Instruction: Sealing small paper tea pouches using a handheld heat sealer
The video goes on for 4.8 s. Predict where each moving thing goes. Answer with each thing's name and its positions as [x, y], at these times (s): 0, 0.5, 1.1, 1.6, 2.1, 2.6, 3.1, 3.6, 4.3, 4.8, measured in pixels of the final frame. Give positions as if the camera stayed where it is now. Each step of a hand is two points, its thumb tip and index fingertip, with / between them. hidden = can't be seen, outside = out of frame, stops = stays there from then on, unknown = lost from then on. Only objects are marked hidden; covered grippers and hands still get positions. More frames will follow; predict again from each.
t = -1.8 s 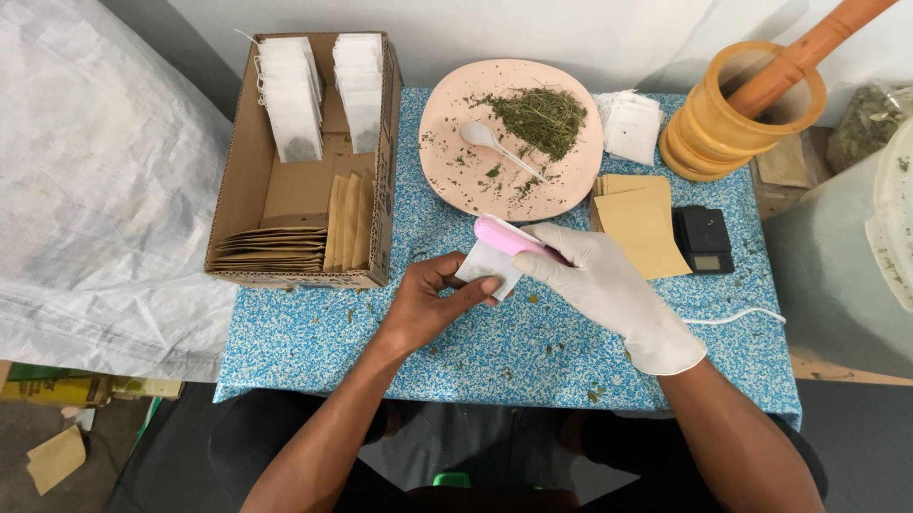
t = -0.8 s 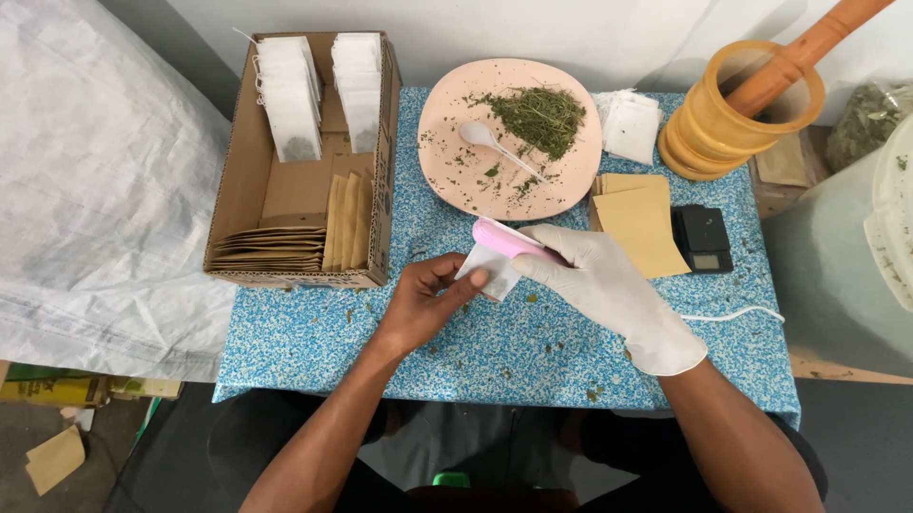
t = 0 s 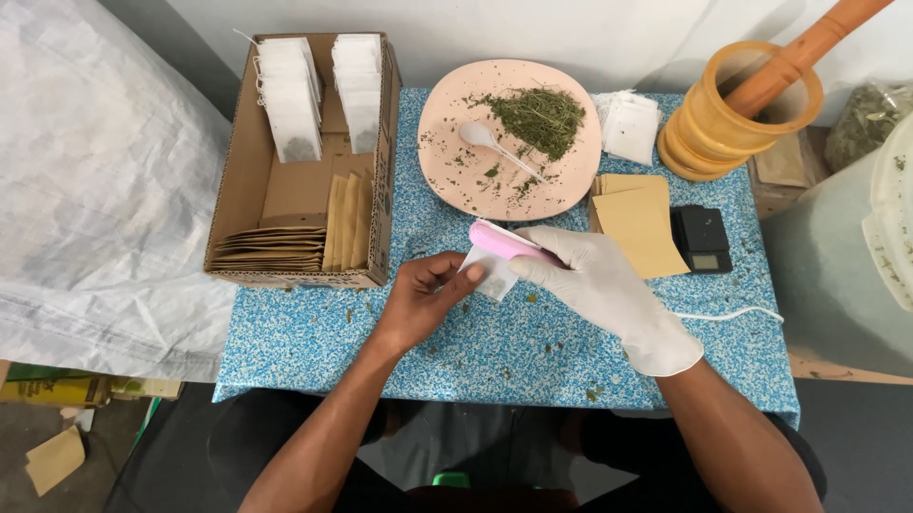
right hand: [516, 263]/[510, 240] [514, 264]/[510, 241] [512, 265]/[508, 241] [511, 266]/[506, 240] [510, 265]/[507, 237] [508, 263]/[505, 238] [506, 264]/[504, 242] [507, 266]/[505, 246] [504, 264]/[501, 253] [508, 262]/[499, 263]

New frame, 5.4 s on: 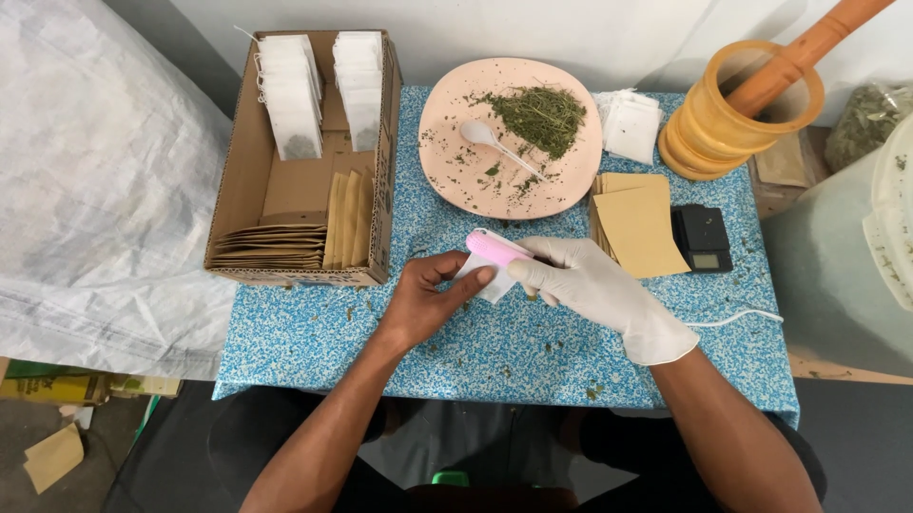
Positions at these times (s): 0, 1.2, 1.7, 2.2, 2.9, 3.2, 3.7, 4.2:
pink handheld heat sealer: [524, 258] [560, 242] [536, 270] [535, 272] [545, 279] stops
white filled tea bag: [489, 271] [460, 237] stops
left hand: [483, 275]/[486, 279] [456, 241]/[465, 246] [454, 239]/[462, 246] [456, 235]/[465, 244] [458, 238]/[465, 245] [460, 238]/[465, 247] [460, 239]/[465, 246] [457, 244]/[464, 237]
right hand: [506, 263]/[499, 260] [517, 254]/[544, 217] [509, 280]/[524, 241] [507, 286]/[520, 239] [537, 265]/[549, 228] [615, 285]/[631, 242] [634, 280]/[637, 259] [657, 241]/[648, 257]

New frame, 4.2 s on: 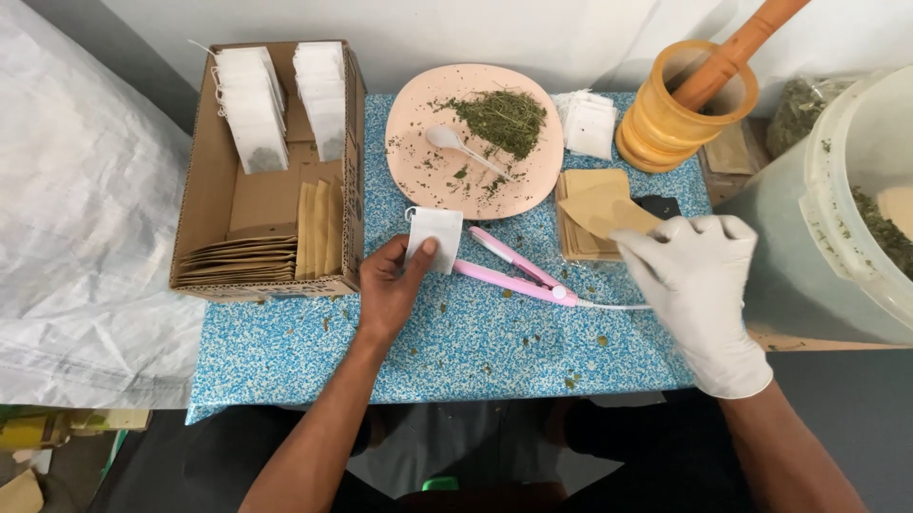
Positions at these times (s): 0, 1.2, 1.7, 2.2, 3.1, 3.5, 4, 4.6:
white filled tea bag: [434, 239] [446, 246] [460, 257] [461, 262] [471, 280] [469, 277] [468, 273] [536, 217]
brown paper pouch: [611, 215] [487, 226] [460, 269] [454, 274] [462, 290] [464, 287] [461, 284] [451, 279]
left hand: [431, 245]/[437, 239] [443, 251]/[453, 252] [454, 269]/[458, 272] [460, 272]/[464, 278] [471, 291]/[483, 279] [466, 285]/[477, 278] [470, 282]/[474, 287] [461, 284]/[463, 285]
right hand: [621, 230]/[614, 246] [536, 210]/[508, 207] [498, 240]/[487, 242] [510, 237]/[487, 235] [486, 273]/[464, 236] [488, 274]/[464, 240] [491, 268]/[470, 272] [562, 222]/[535, 217]

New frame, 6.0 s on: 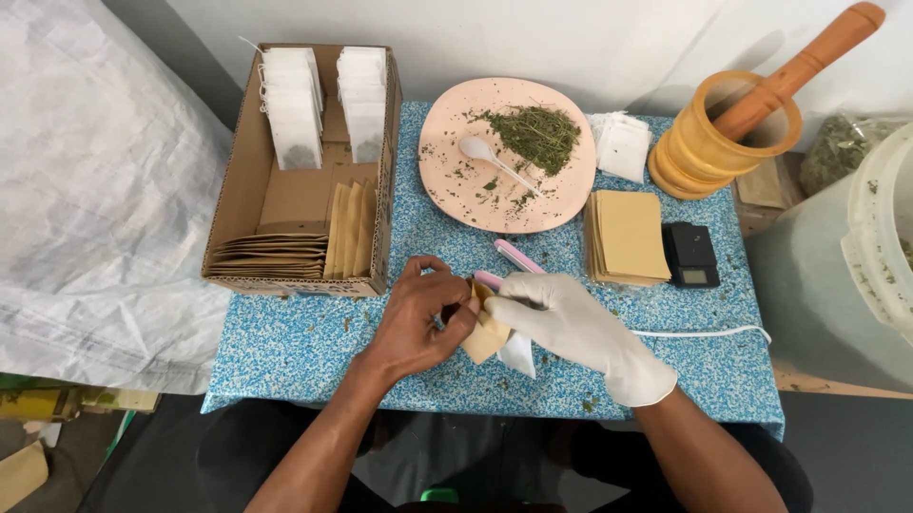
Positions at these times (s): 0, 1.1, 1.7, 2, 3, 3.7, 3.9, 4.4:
white filled tea bag: [518, 351] hidden [528, 370] [504, 344] hidden hidden [522, 372] [548, 258]
brown paper pouch: [482, 322] [489, 326] [497, 335] [498, 304] [499, 326] [499, 336] [498, 336] [483, 300]
left hand: [471, 295]/[460, 323] [493, 326]/[476, 345] [498, 335]/[480, 351] [519, 357]/[525, 277] [512, 370]/[525, 285] [524, 385]/[528, 291] [528, 384]/[530, 291] [509, 335]/[481, 263]
right hand: [489, 310]/[494, 330] [504, 325]/[515, 341] [501, 341]/[509, 354] [507, 307]/[502, 334] [501, 326]/[493, 333] [495, 337]/[491, 324] [491, 335]/[488, 314] [560, 264]/[550, 235]

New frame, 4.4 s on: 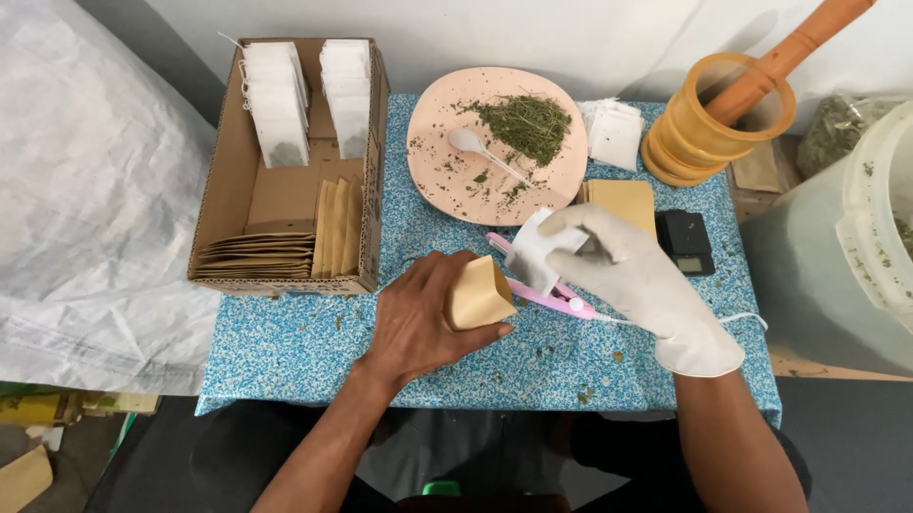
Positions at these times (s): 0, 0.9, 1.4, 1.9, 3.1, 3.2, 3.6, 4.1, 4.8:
white filled tea bag: [541, 251] [522, 252] [510, 250] [504, 258] [488, 265] [486, 263] hidden hidden hidden
brown paper pouch: [476, 295] [477, 292] [472, 285] [469, 283] [467, 282] [467, 282] [465, 284] [478, 309] [459, 347]
left hand: [503, 330]/[474, 258] [512, 333]/[471, 257] [510, 323]/[463, 249] [501, 316]/[456, 247] [499, 301]/[453, 252] [501, 298]/[453, 252] [490, 297]/[454, 259] [482, 353]/[493, 275] [478, 374]/[508, 328]
right hand: [553, 257]/[543, 228] [528, 263]/[519, 232] [519, 263]/[506, 240] [511, 264]/[517, 186] [497, 273]/[482, 263] [496, 274]/[480, 266] [481, 290]/[468, 275] [504, 317]/[479, 317] [477, 351]/[500, 364]

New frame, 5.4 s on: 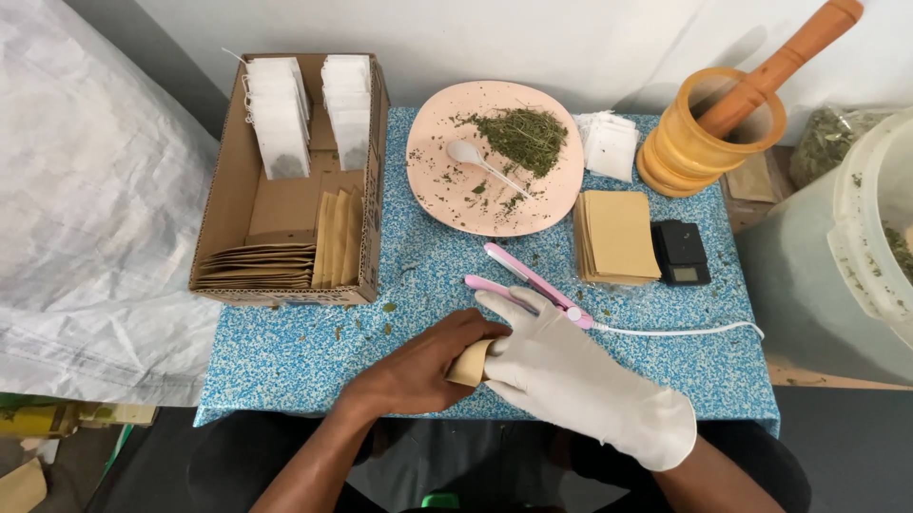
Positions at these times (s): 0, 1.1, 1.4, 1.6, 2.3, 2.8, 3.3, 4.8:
brown paper pouch: [469, 363] [480, 359] [495, 322] [488, 329] [483, 311] [461, 279] [472, 289] [469, 310]
left hand: [475, 388]/[509, 335] [483, 384]/[517, 333] [473, 345]/[495, 291] [466, 346]/[496, 293] [476, 344]/[488, 280] [478, 312]/[484, 293] [478, 302]/[481, 304] [474, 303]/[480, 304]
right hand: [486, 371]/[508, 382] [539, 358]/[550, 379] [520, 330]/[471, 319] [514, 335]/[544, 357] [529, 334]/[506, 304] [483, 321]/[486, 293] [470, 319]/[465, 291] [473, 312]/[485, 336]

